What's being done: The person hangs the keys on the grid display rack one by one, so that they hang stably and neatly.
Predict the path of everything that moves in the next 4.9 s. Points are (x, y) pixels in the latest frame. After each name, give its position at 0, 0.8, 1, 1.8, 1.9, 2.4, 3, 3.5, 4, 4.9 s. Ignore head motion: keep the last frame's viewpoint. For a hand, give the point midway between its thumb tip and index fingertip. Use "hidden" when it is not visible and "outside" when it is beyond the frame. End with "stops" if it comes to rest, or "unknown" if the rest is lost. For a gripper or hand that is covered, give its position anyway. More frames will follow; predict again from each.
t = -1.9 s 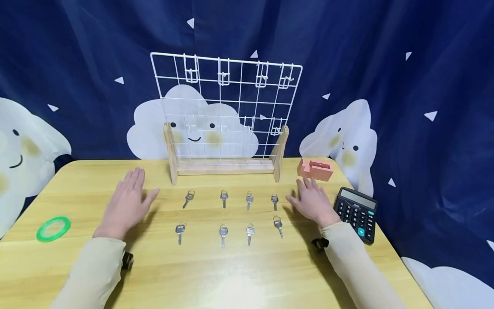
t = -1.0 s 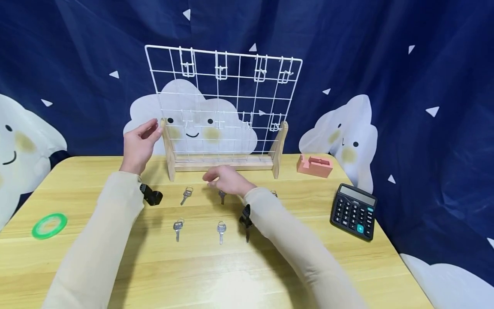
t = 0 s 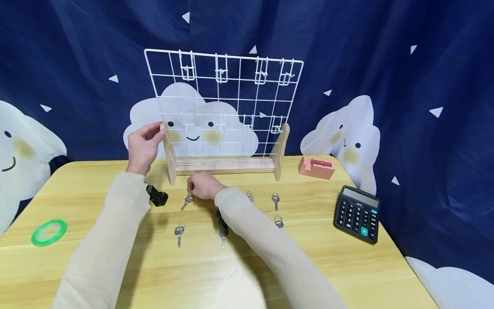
silver key with ring: (188, 200) (193, 185) (193, 179) (192, 156) (192, 152) (190, 122) (187, 89) (190, 85) stops
right hand: (189, 194) (188, 181) (189, 172) (188, 146) (188, 143) (187, 109) (184, 72) (186, 64) (186, 71) (206, 143)

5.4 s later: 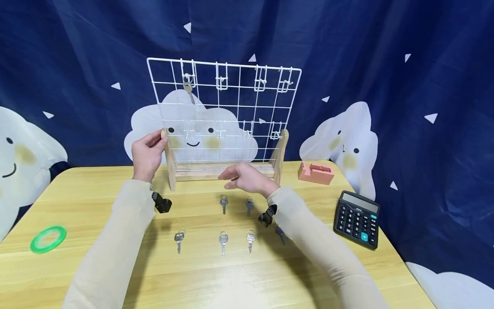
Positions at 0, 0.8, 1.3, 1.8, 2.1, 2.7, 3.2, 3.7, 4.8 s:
silver key with ring: (224, 203) (223, 204) (223, 205) (222, 193) (225, 188) (224, 175) (222, 159) (223, 144) (224, 91)
right hand: (219, 183) (221, 200) (222, 198) (221, 189) (222, 183) (223, 167) (222, 150) (224, 133) (225, 75)

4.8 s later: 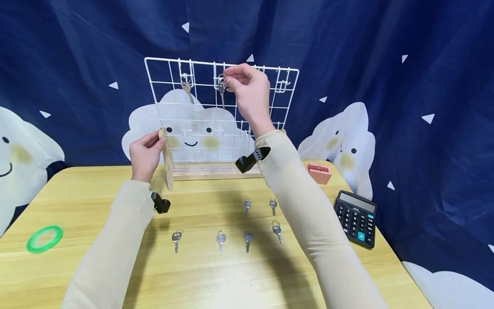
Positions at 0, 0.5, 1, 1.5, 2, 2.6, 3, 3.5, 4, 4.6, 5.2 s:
silver key with ring: (247, 205) (247, 205) (247, 205) (247, 205) (247, 205) (247, 205) (247, 205) (247, 206) (247, 205) (245, 200) (248, 192)
right hand: (223, 75) (223, 79) (226, 92) (235, 128) (242, 165) (248, 188) (246, 197) (246, 199) (245, 200) (245, 193) (247, 186)

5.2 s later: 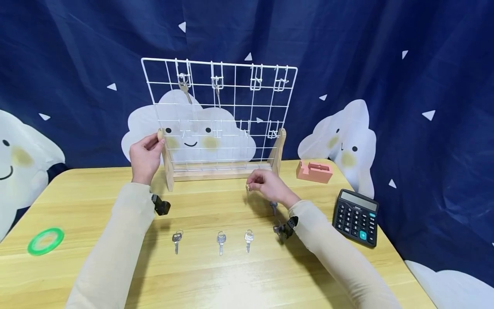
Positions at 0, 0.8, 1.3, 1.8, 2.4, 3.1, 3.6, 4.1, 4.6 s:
silver key with ring: (248, 191) (251, 168) (254, 141) (257, 122) (258, 99) (258, 92) stops
right hand: (247, 186) (251, 161) (256, 133) (259, 113) (262, 88) (262, 81) (264, 85) (267, 116) (271, 154)

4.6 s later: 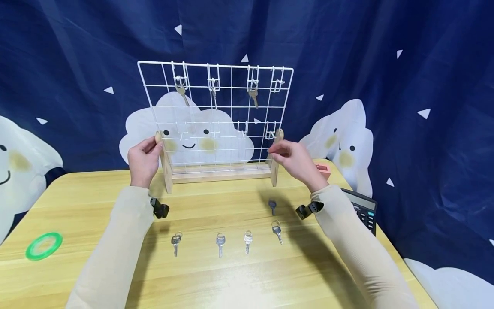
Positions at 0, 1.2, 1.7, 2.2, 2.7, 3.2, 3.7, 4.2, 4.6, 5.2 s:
silver key with ring: (272, 206) (273, 207) (272, 207) (272, 206) (271, 198) (273, 182) (275, 167) (278, 148) (281, 132) (284, 103)
right hand: (269, 154) (270, 201) (270, 202) (272, 199) (272, 191) (274, 178) (276, 161) (279, 141) (284, 123) (288, 90)

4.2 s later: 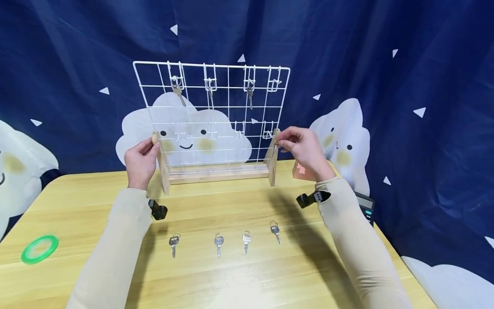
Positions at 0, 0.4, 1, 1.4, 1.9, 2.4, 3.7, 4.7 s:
silver key with ring: (276, 148) (278, 132) (281, 102) (281, 92) (281, 94) (282, 93) (272, 91) (272, 91)
right hand: (276, 141) (281, 122) (284, 89) (283, 78) (285, 79) (284, 76) (282, 102) (204, 194)

